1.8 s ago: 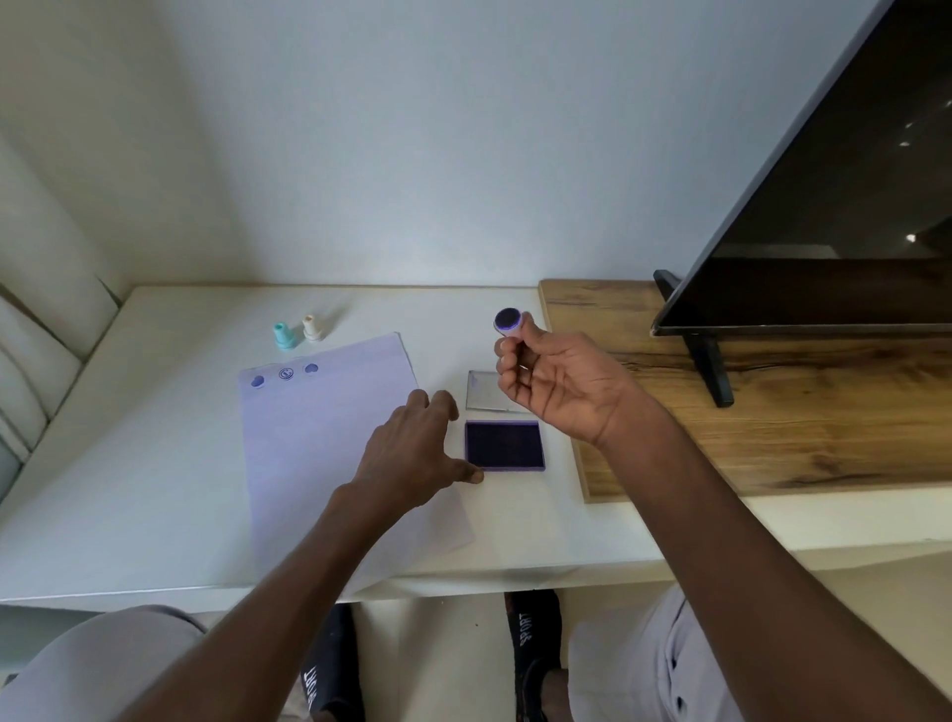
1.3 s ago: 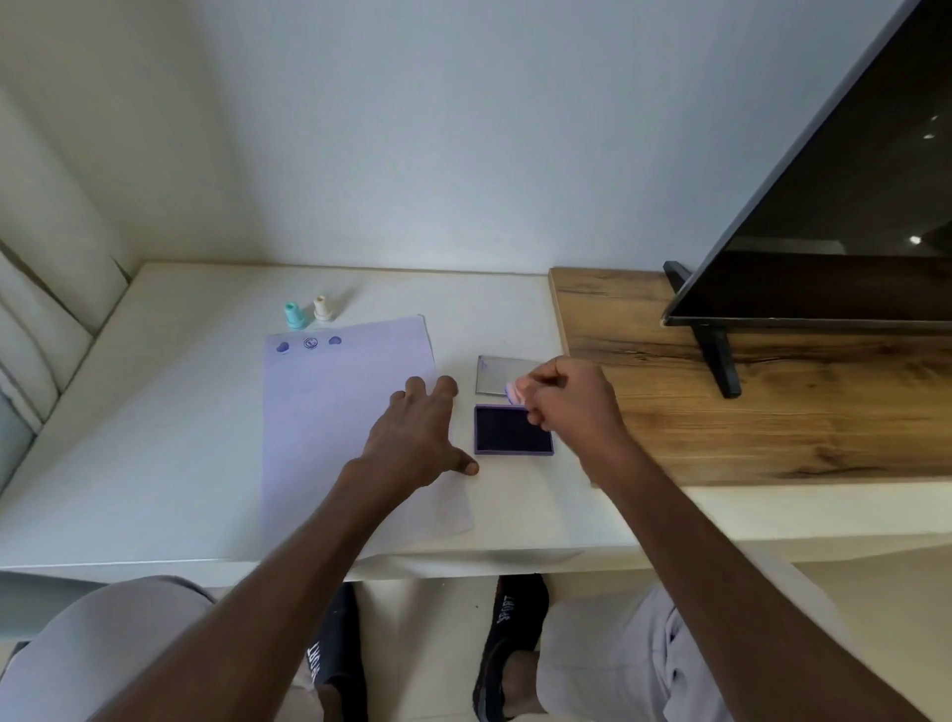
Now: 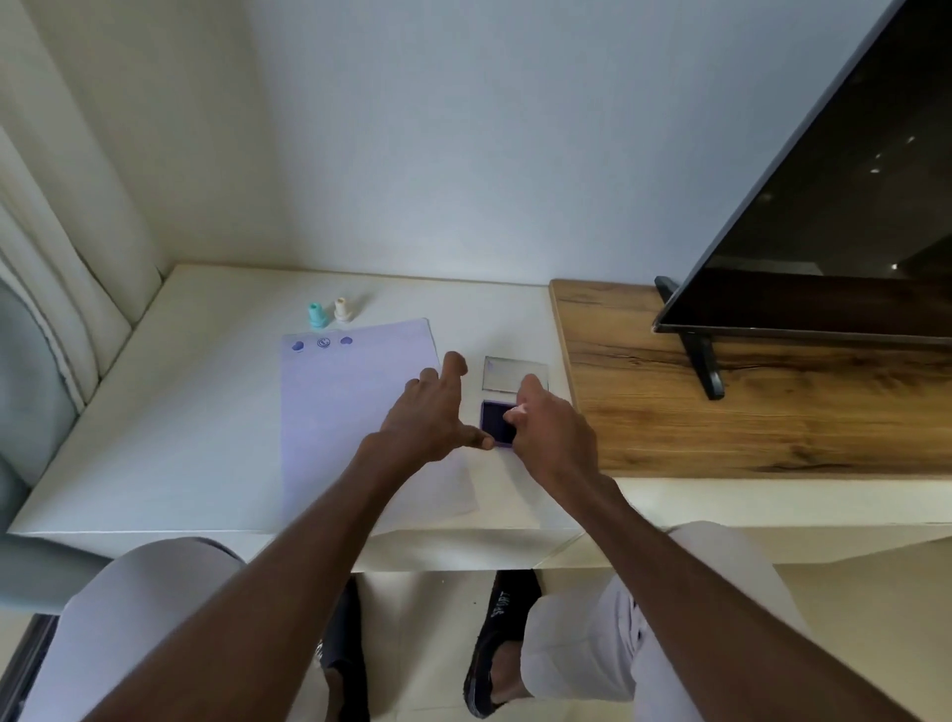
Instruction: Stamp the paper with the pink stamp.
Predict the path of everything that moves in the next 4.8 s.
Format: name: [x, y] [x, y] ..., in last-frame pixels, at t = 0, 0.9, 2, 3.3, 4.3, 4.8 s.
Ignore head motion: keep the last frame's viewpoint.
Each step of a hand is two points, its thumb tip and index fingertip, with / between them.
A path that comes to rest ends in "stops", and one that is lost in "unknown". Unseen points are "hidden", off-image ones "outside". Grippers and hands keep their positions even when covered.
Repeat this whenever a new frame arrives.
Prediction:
pink stamp: [518, 412] [367, 286] [468, 334] [485, 331] [460, 339] [449, 341]
left hand: [494, 449]/[463, 376] [365, 442]/[343, 365] [397, 363]/[429, 362] [481, 328]/[473, 329] [456, 330]/[461, 328] [441, 332]/[448, 332]
right hand: [512, 413]/[520, 398] [382, 289]/[374, 284] [469, 346]/[461, 340] [492, 326]/[486, 325] [468, 329]/[451, 331] [452, 337]/[443, 332]

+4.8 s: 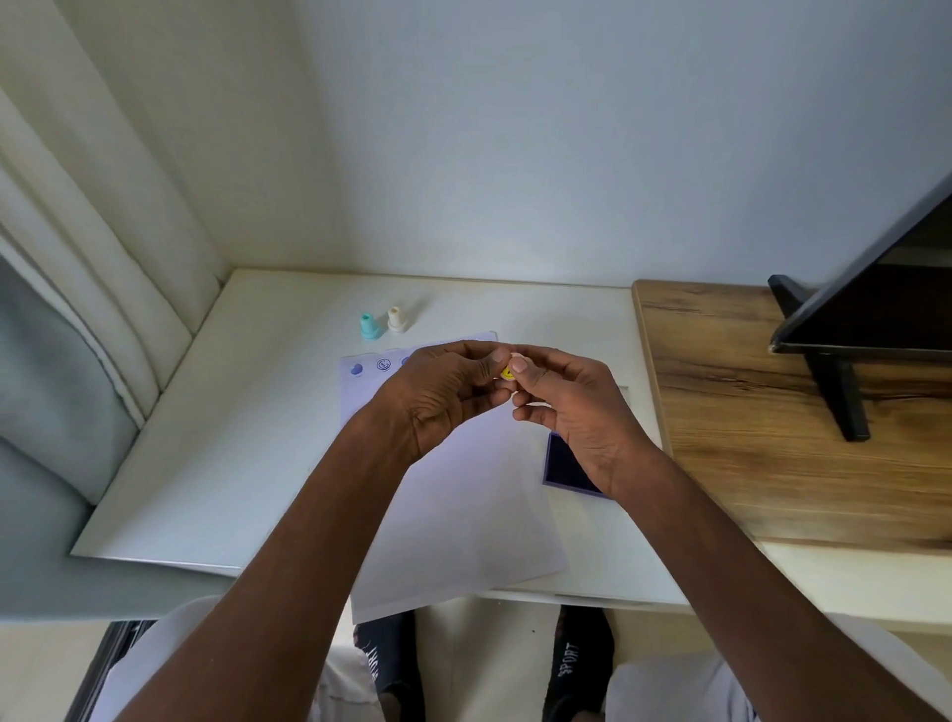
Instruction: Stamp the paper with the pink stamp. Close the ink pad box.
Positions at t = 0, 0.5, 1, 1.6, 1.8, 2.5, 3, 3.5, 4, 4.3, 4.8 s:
pink stamp: [513, 369] [468, 325] [423, 315] stops
purple ink pad: [577, 467] [577, 467] [577, 467] [577, 467] [577, 467] [596, 454] [572, 430] [574, 432] [565, 430] [560, 435] [552, 436]
clear ink pad lid: [613, 399] [613, 399] [613, 399] [613, 399] [613, 399] [617, 362] [630, 348] [617, 385] [587, 425] [570, 428] [561, 429]
small yellow stamp cap: [507, 374] [461, 324] hidden hidden hidden hidden hidden hidden hidden hidden hidden
left hand: [504, 358]/[512, 357] [452, 441]/[425, 379] [452, 456]/[422, 385] [549, 476]/[521, 405] [563, 489]/[547, 413] [577, 471]/[573, 402] [553, 467]/[533, 384] [560, 446]/[548, 384] [539, 450]/[530, 385] stops
right hand: [517, 365]/[506, 356] [467, 328]/[465, 320] [441, 325]/[420, 313] [605, 408]/[612, 372] [597, 415]/[600, 365] [627, 380]/[624, 364] [635, 334]/[615, 339] [617, 371]/[601, 376] [579, 446]/[591, 390] [565, 454]/[577, 397] [559, 456]/[575, 400]

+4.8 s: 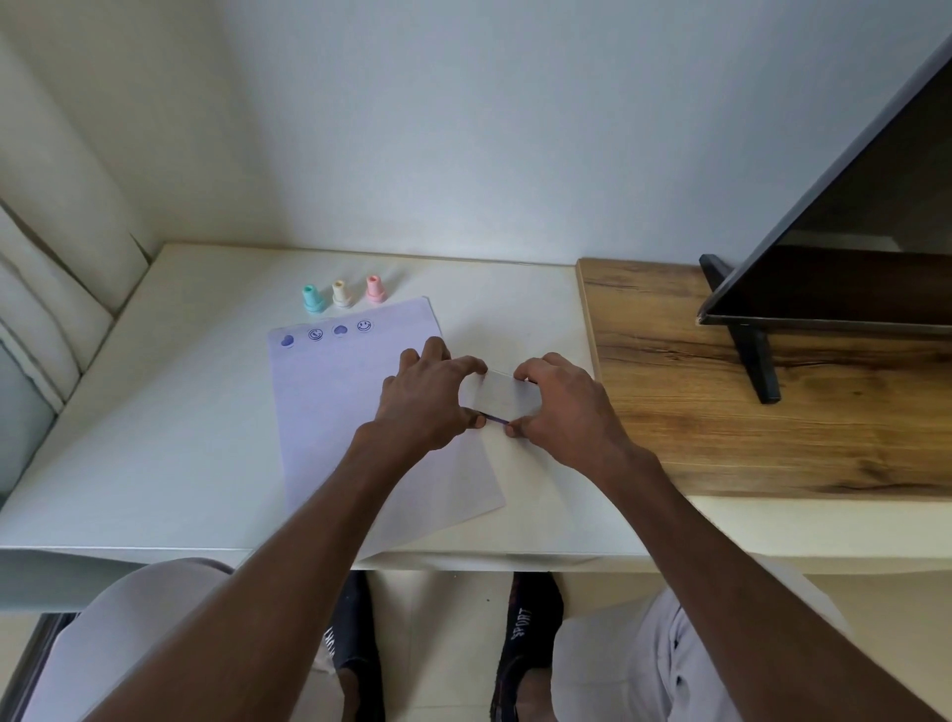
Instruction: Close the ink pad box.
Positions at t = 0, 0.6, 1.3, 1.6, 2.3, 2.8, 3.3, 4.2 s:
purple ink pad: [498, 408] [499, 399] [517, 399] [516, 400] [512, 400] [506, 399] [507, 399] [526, 354]
clear ink pad lid: [503, 396] [500, 389] [516, 389] [516, 390] [512, 392] [506, 394] [507, 395] [526, 351]
left hand: [482, 415]/[479, 361] [488, 409]/[477, 355] [489, 409]/[479, 358] [483, 410]/[478, 358] [479, 413]/[484, 354] [478, 410]/[483, 358] [487, 404]/[478, 358] [473, 429]/[457, 354]
right hand: [505, 426]/[520, 372] [509, 412]/[515, 362] [536, 403]/[540, 359] [539, 407]/[543, 363] [516, 423]/[517, 379] [518, 422]/[512, 381] [521, 421]/[520, 379] [549, 379]/[537, 345]

